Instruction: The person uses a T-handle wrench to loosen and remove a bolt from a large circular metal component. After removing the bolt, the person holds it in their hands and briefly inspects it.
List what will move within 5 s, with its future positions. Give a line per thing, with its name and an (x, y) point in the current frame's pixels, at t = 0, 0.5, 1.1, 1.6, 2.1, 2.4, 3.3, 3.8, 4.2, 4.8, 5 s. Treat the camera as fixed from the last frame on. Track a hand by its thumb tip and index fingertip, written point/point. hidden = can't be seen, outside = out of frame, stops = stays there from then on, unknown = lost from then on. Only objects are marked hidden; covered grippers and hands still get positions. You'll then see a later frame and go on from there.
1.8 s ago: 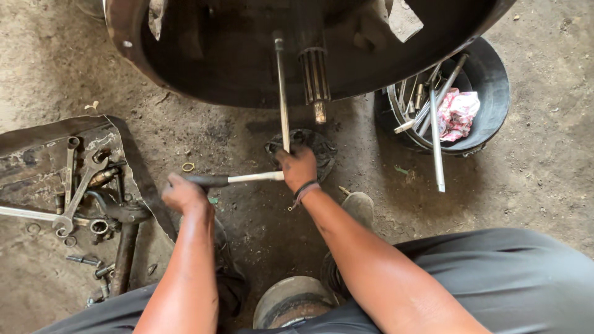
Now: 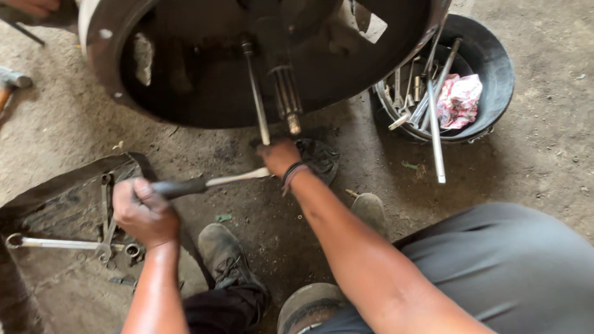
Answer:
socket wrench with long extension bar: (264, 125) (258, 126) (250, 124) (253, 122) (263, 128) (247, 125) (260, 130) (255, 120) (268, 117) (246, 115) (258, 119)
left hand: (151, 177)/(157, 187) (332, 166)/(340, 166) (199, 193)/(206, 193) (205, 207)/(201, 195) (279, 185)/(272, 173) (190, 198)/(186, 198) (263, 191)/(260, 187) (215, 204)/(213, 183) (298, 184)/(290, 176) (223, 206)/(216, 198) (214, 193)/(208, 185)
right hand: (256, 152)/(257, 154) (246, 171)/(272, 145) (248, 144)/(249, 136) (256, 139)/(254, 142) (251, 164)/(266, 157) (243, 144)/(248, 135) (262, 146)/(260, 147) (254, 145)/(257, 146) (261, 152)/(278, 141) (248, 136)/(249, 139) (250, 140)/(257, 139)

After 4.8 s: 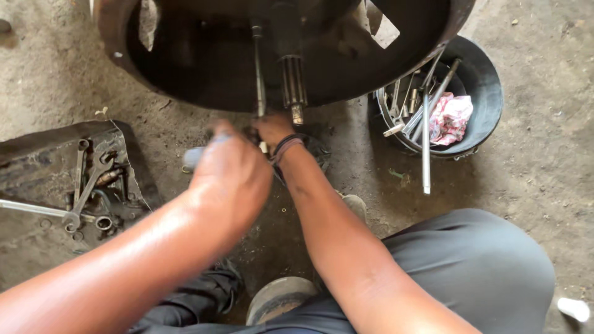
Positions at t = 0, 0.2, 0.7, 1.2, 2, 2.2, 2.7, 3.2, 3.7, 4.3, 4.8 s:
socket wrench with long extension bar: (262, 105) (271, 112) (273, 114) (276, 111) (270, 110) (261, 117) (270, 110) (272, 103) (275, 111) (274, 105) (273, 112)
left hand: (227, 188)/(220, 179) (217, 174)/(212, 166) (284, 175)/(277, 173) (228, 189)/(227, 185) (223, 182)/(221, 183) (242, 195)/(234, 190) (275, 182)/(269, 168) (238, 193)/(238, 187) (285, 171)/(279, 166) (247, 194)/(247, 185) (282, 178)/(266, 162)
right hand: (256, 127)/(256, 130) (259, 131)/(265, 131) (269, 122)/(271, 125) (268, 124)/(269, 130) (267, 125)/(268, 120) (249, 138)/(247, 134) (262, 142)/(272, 136) (260, 120)/(264, 126) (266, 142)/(279, 137) (267, 120)/(270, 130) (267, 133)/(276, 131)

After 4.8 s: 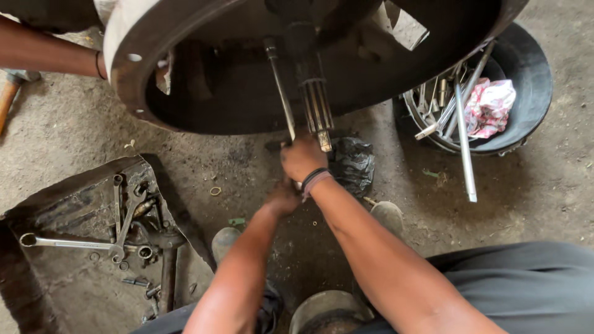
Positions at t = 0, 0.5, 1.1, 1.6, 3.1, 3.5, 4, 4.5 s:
socket wrench with long extension bar: (290, 121) (289, 115) (305, 122) (292, 122) (292, 138) (305, 147) (325, 168) (326, 159)
left hand: (305, 190)/(287, 173) (251, 216)/(249, 208) (314, 187)/(305, 178) (285, 236)/(280, 218) (340, 235)/(333, 210) (274, 57)/(279, 51) (290, 48)/(297, 39) (285, 47)/(293, 44)
right hand: (285, 145)/(294, 142) (283, 131)/(287, 131) (292, 146)/(303, 143) (287, 136)/(292, 141) (306, 165)/(314, 155) (328, 173)/(338, 167) (348, 189)/(359, 186) (346, 182)/(352, 175)

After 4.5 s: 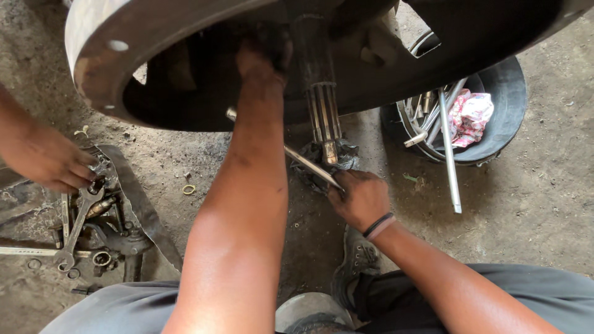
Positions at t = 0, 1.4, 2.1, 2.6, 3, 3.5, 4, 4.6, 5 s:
socket wrench with long extension bar: (308, 164) (288, 125) (312, 130) (309, 130) (308, 129) (308, 131) (315, 118) (314, 110) (284, 116)
left hand: (252, 29)/(262, 26) (328, 145)/(313, 141) (278, 192)/(278, 187) (283, 201)/(282, 194) (283, 205)/(281, 199) (284, 205)/(281, 198) (282, 208)/(280, 201) (285, 209)/(275, 186) (218, 204)/(217, 195)
right hand: (331, 189)/(337, 181) (327, 167)/(336, 154) (329, 162)/(337, 144) (326, 161)/(336, 147) (326, 160)/(334, 146) (326, 161)/(334, 146) (328, 153)/(340, 151) (312, 142)/(311, 137) (284, 163)/(279, 135)

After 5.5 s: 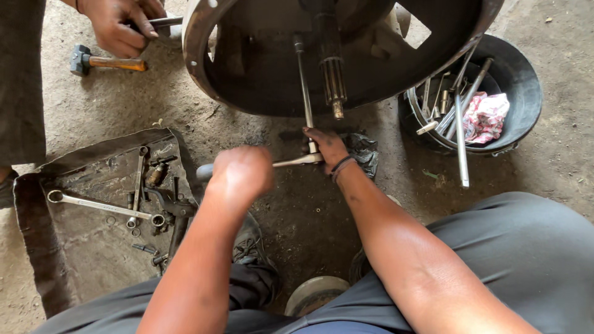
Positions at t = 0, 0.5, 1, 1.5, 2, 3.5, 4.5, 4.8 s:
socket wrench with long extension bar: (308, 112) (303, 113) (297, 115) (303, 121) (305, 112) (298, 106) (299, 125) (303, 109)
left hand: (259, 172)/(260, 166) (263, 161)/(264, 160) (258, 166)/(256, 159) (246, 178)/(243, 174) (250, 181)/(247, 176) (266, 161)/(264, 154) (258, 183)/(251, 183) (253, 180)/(250, 174)
right hand: (306, 129)/(302, 132) (301, 130)/(301, 141) (295, 130)/(292, 138) (291, 148)/(298, 152) (304, 130)/(303, 134) (297, 132)/(296, 134) (297, 145)/(298, 148) (305, 131)/(301, 134)

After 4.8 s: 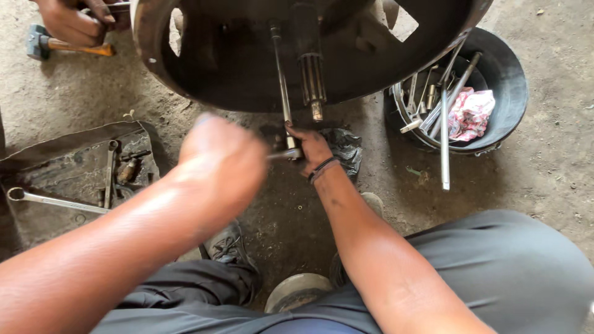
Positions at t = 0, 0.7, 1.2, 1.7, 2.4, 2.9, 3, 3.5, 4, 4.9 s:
socket wrench with long extension bar: (286, 105) (285, 126) (287, 106) (292, 117) (292, 109) (292, 109) (294, 115) (286, 125) (285, 105) (291, 122)
left hand: (227, 187)/(225, 179) (260, 181)/(257, 176) (238, 179)/(236, 173) (231, 177)/(223, 174) (233, 179)/(228, 176) (221, 174)/(218, 172) (220, 178)/(214, 180) (254, 185)/(244, 177) (227, 163)/(224, 157) (263, 180)/(259, 170)
right hand: (288, 127)/(285, 130) (276, 156)/(281, 154) (288, 126)/(286, 130) (283, 137)/(287, 145) (294, 126)/(291, 127) (289, 128)/(287, 135) (288, 131)/(288, 137) (281, 152)/(288, 155) (287, 123)/(282, 128) (282, 155)/(286, 149)

